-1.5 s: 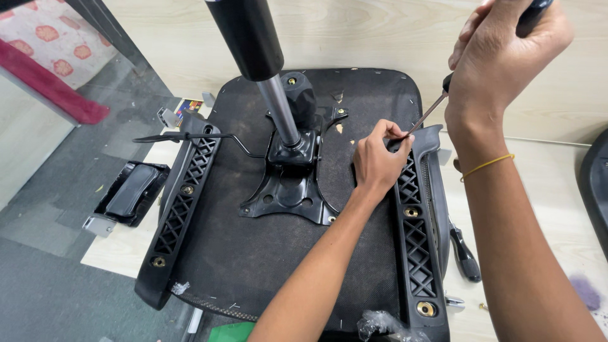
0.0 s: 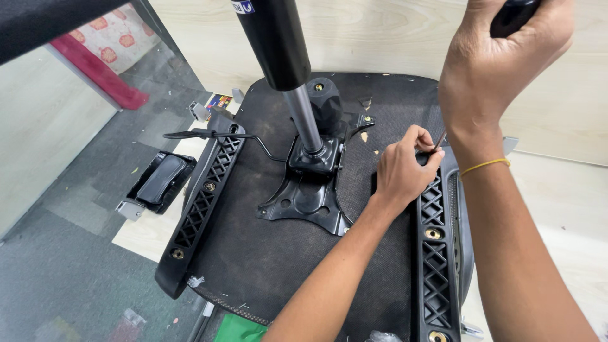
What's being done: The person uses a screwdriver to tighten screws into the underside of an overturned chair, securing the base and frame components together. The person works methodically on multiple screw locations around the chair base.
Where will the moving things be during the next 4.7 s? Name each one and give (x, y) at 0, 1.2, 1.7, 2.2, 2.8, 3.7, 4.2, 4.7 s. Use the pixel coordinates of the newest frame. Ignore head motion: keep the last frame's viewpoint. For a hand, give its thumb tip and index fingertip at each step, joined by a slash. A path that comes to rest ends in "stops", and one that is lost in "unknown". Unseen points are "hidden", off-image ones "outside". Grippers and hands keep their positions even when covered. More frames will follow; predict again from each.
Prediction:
long screwdriver with black handle: (470, 85) (481, 91) (491, 91) (490, 99) (476, 94) (476, 103) stops
left hand: (440, 151)/(428, 144) (440, 152)/(422, 160) (446, 153)/(424, 161) (442, 148)/(424, 154) (442, 150)/(429, 144) (439, 149)/(420, 153) (437, 148)/(419, 152) (436, 149)/(421, 148)
right hand: outside/(500, 18) outside/(506, 35) (542, 1)/(510, 41) (509, 17)/(495, 51) outside/(502, 50) (530, 28)/(491, 66) (525, 29)/(494, 65) (537, 32)/(496, 67)

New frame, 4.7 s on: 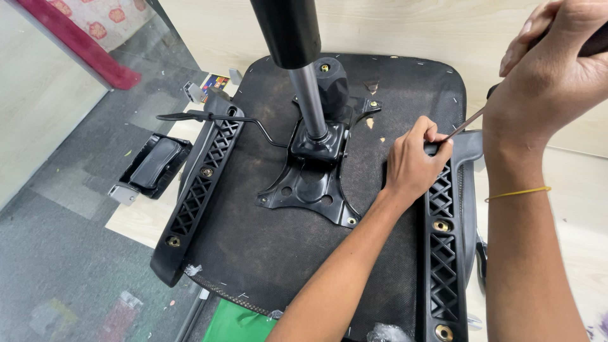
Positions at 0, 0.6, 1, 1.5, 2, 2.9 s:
long screwdriver with black handle: (498, 92) (510, 92) (516, 92) (512, 92) (519, 94) (546, 117)
left hand: (449, 140)/(433, 139) (448, 138)/(435, 138) (451, 140)/(437, 144) (454, 139)/(438, 145) (460, 146)/(444, 152) (460, 153)/(447, 157)
right hand: (582, 13)/(528, 53) (607, 13)/(546, 53) outside/(559, 52) outside/(586, 22) outside/(564, 18) outside/(564, 70)

